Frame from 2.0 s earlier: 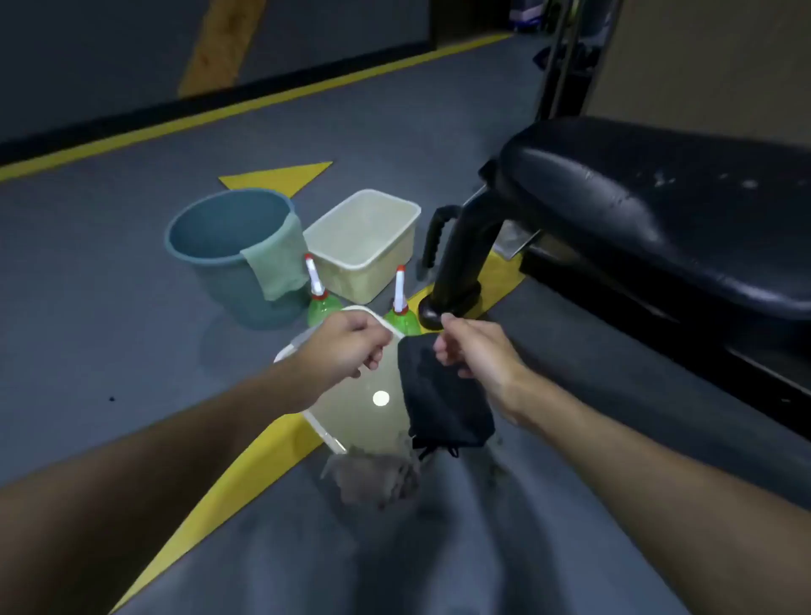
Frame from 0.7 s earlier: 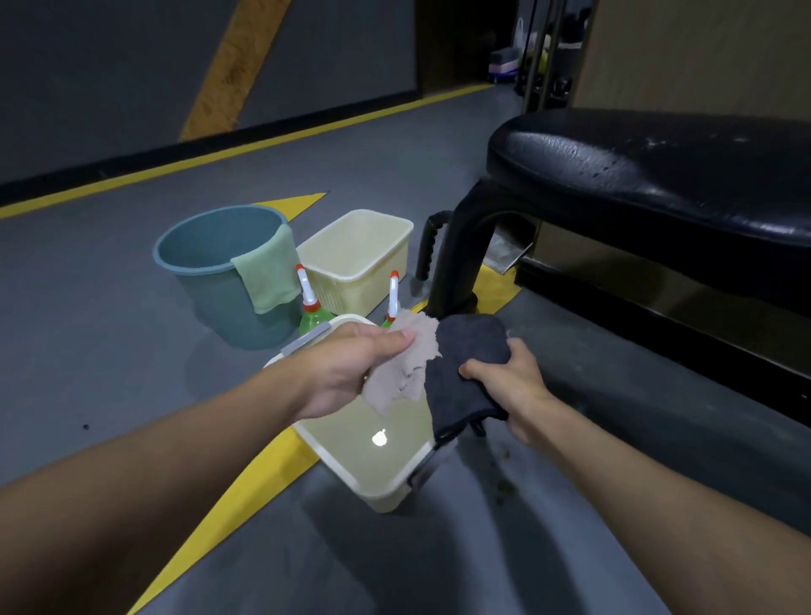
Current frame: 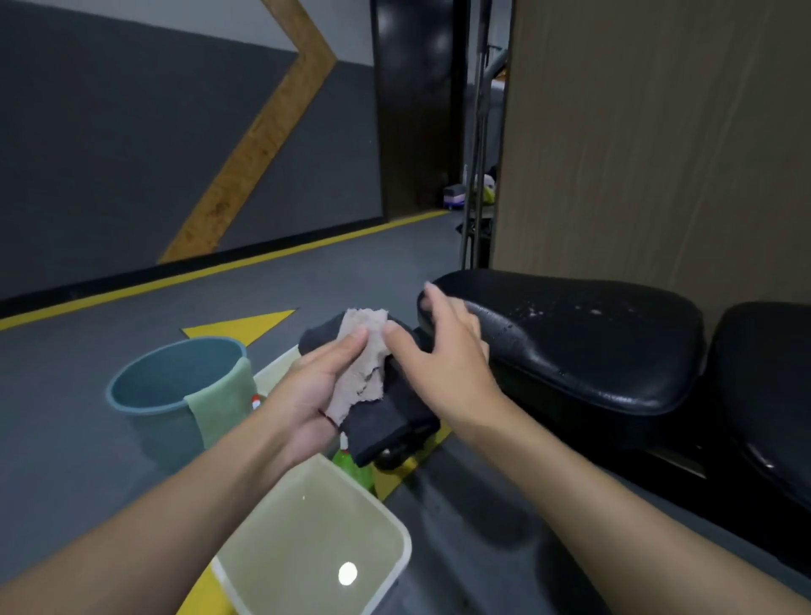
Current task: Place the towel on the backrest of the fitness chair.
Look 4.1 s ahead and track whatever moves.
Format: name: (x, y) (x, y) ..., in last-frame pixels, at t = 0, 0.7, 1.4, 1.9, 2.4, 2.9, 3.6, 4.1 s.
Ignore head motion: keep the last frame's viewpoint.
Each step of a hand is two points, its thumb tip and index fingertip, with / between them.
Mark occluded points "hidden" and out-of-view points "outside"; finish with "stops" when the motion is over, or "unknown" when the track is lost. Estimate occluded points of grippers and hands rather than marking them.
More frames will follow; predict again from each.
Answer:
dark grey towel with yellow lining: (384, 408) (426, 220) (404, 239) (415, 246) (441, 221) (516, 248) (503, 257) (500, 255)
small pale frayed rag: (360, 364) (488, 189) (444, 249) (475, 247) (445, 252) (506, 259) hidden hidden
left hand: (366, 337)/(388, 340) (434, 205)/(431, 175) (404, 234)/(404, 215) (411, 245)/(405, 221) (435, 224)/(430, 196) (499, 263)/(493, 246) (509, 261)/(518, 256) (509, 262)/(517, 259)
right hand: (386, 326)/(424, 280) (506, 181)/(517, 182) (447, 271)/(458, 261) (482, 267)/(487, 257) (455, 284)/(453, 267) (509, 305)/(508, 275) (526, 289)/(531, 275) (491, 311)/(510, 280)

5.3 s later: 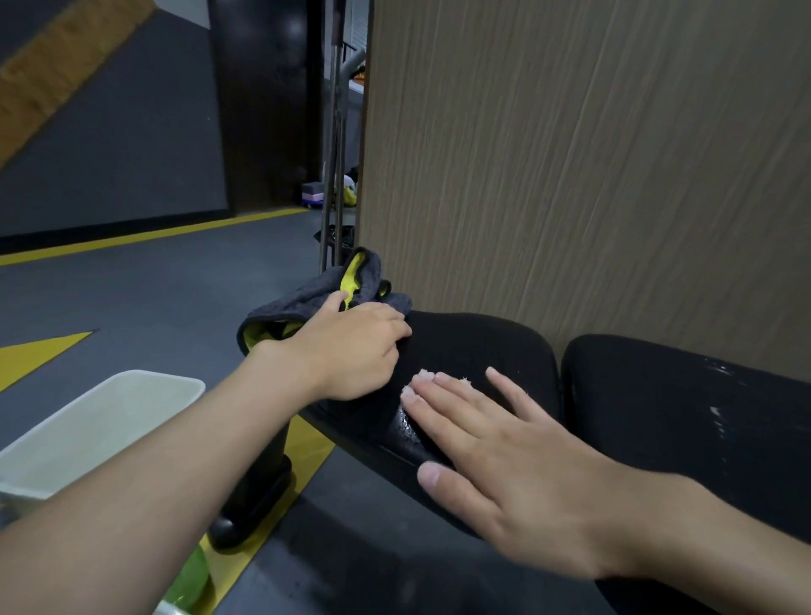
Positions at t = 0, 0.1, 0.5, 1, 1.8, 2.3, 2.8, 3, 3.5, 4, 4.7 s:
small pale frayed rag: (433, 379) (437, 380) (450, 381) (467, 383) hidden hidden hidden hidden (383, 382) (344, 386) (412, 447)
left hand: (396, 337)/(415, 324) (399, 337)/(414, 324) (408, 344)/(424, 332) (415, 350)/(424, 332) (401, 348)/(386, 309) (398, 343)/(387, 317) (390, 304)/(392, 325) (387, 311)/(396, 318) (390, 312)/(396, 325) (332, 346)/(372, 332) (347, 363)/(375, 354)
right hand: (422, 466)/(402, 384) (425, 432)/(406, 373) (465, 317)/(469, 310) (485, 456)/(453, 382) (388, 310)/(403, 307) (494, 325)/(514, 320) (429, 348)/(429, 322) (488, 358)/(495, 332) (399, 445)/(379, 373) (363, 473)/(346, 425) (444, 556)/(394, 467)

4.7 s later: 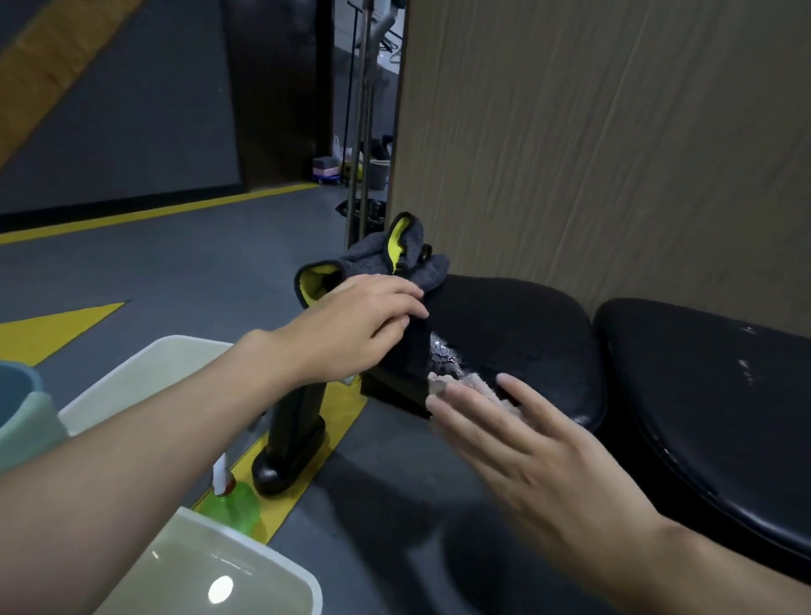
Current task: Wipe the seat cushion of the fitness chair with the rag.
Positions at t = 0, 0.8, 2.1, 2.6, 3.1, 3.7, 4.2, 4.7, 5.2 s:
small pale frayed rag: (469, 388) (582, 337) (509, 266) (638, 246) (663, 314) (694, 305) (698, 344) (707, 351) (665, 402)
left hand: (406, 315)/(428, 309) (515, 318)/(509, 314) (519, 308)/(492, 298) (573, 316)/(573, 306) (622, 343)/(609, 325) (619, 346)/(609, 329) (670, 326)/(657, 321) (584, 309)/(603, 310) (591, 321)/(609, 323)
right hand: (501, 479)/(453, 405) (515, 349)/(566, 327) (514, 265)/(508, 283) (639, 267)/(627, 246) (645, 320)/(670, 327) (697, 301)/(684, 299) (741, 314)/(742, 334) (738, 287)/(769, 322) (696, 415)/(647, 361)

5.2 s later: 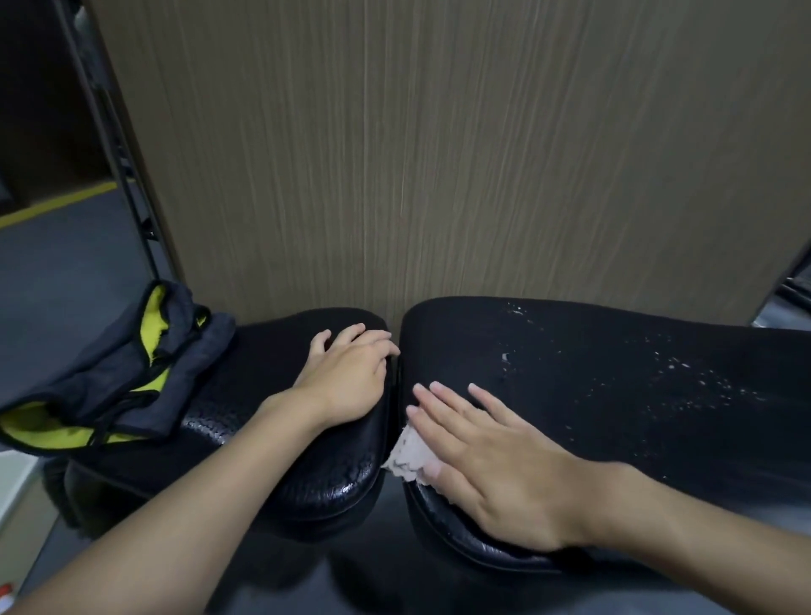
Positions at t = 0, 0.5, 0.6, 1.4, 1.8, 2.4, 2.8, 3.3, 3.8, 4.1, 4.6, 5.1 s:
small pale frayed rag: (412, 455) (402, 314) (402, 315) (440, 486) (431, 352) (438, 373) (473, 497) (480, 368) (492, 302) (515, 358) (585, 501) (518, 328)
left hand: (379, 353)/(402, 344) (374, 351)/(388, 329) (375, 352)/(389, 328) (413, 366)/(410, 343) (413, 361)/(409, 335) (409, 360)/(406, 334) (411, 371)/(414, 337) (426, 379)/(431, 344) (481, 397)/(452, 353) (452, 385)/(448, 352) (477, 390)/(451, 351) (474, 390)/(451, 346)
right hand: (430, 468)/(411, 401) (406, 313)/(411, 303) (406, 317)/(411, 300) (447, 503)/(457, 438) (442, 355)/(440, 323) (447, 379)/(442, 340) (468, 524)/(472, 451) (468, 377)/(471, 344) (466, 305)/(467, 293) (493, 375)/(480, 342) (564, 564)/(528, 500) (494, 340)/(492, 315)

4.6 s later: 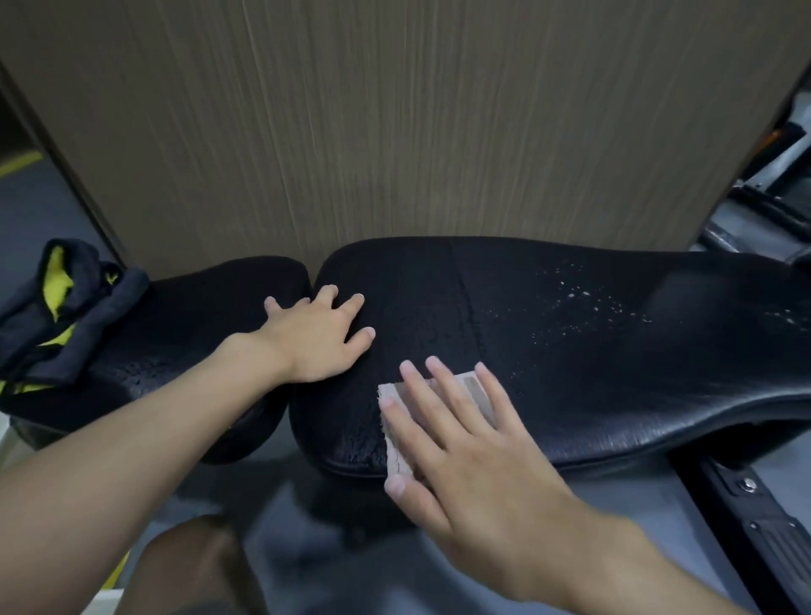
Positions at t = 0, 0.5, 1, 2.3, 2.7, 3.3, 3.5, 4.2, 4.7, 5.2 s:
small pale frayed rag: (428, 418) (428, 267) (438, 273) (468, 240) (478, 336) (515, 415) (507, 306) (504, 321) (479, 240) (519, 388)
left hand: (372, 328)/(359, 293) (370, 328)/(359, 287) (384, 334)/(362, 289) (414, 327)/(413, 288) (415, 328)/(413, 289) (436, 329)/(434, 293) (435, 330)/(434, 294) (457, 324)/(454, 292) (457, 320)/(461, 285) (458, 322)/(460, 287)
right hand: (393, 469)/(399, 421) (401, 280)/(409, 255) (406, 286)/(417, 260) (443, 250)/(447, 231) (444, 361)/(453, 316) (501, 369)/(506, 375) (552, 311)/(534, 311) (493, 324)/(494, 290) (482, 238)/(487, 228) (521, 398)/(504, 346)

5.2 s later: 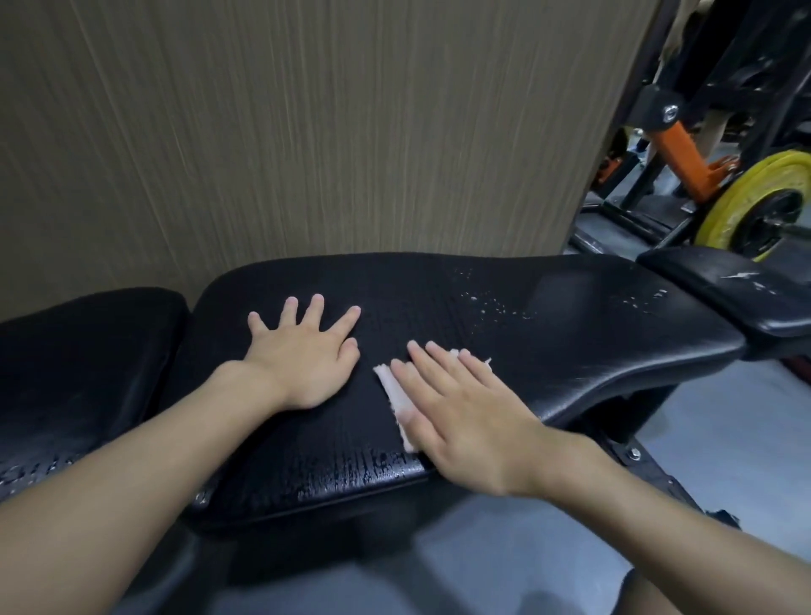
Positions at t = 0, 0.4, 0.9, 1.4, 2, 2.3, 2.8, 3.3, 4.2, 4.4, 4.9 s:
small pale frayed rag: (412, 397) (414, 383) (390, 252) (421, 326) (439, 350) (429, 269) (444, 291) (468, 376) (479, 270) (504, 307) (554, 354)
left hand: (353, 338)/(355, 303) (371, 340)/(364, 305) (372, 342)/(368, 304) (371, 340)/(367, 303) (402, 351)/(391, 309) (429, 389)/(403, 311) (430, 384)/(401, 309) (430, 380)/(401, 310) (480, 381)/(440, 309) (478, 378)/(439, 310) (486, 357)/(472, 314)
right hand: (410, 406)/(398, 357) (412, 403)/(398, 357) (391, 261)/(392, 246) (410, 340)/(398, 308) (428, 360)/(418, 326) (417, 274)/(415, 257) (434, 301)/(426, 281) (468, 398)/(445, 355) (459, 281)/(447, 262) (485, 326)/(465, 296) (569, 375)/(512, 337)

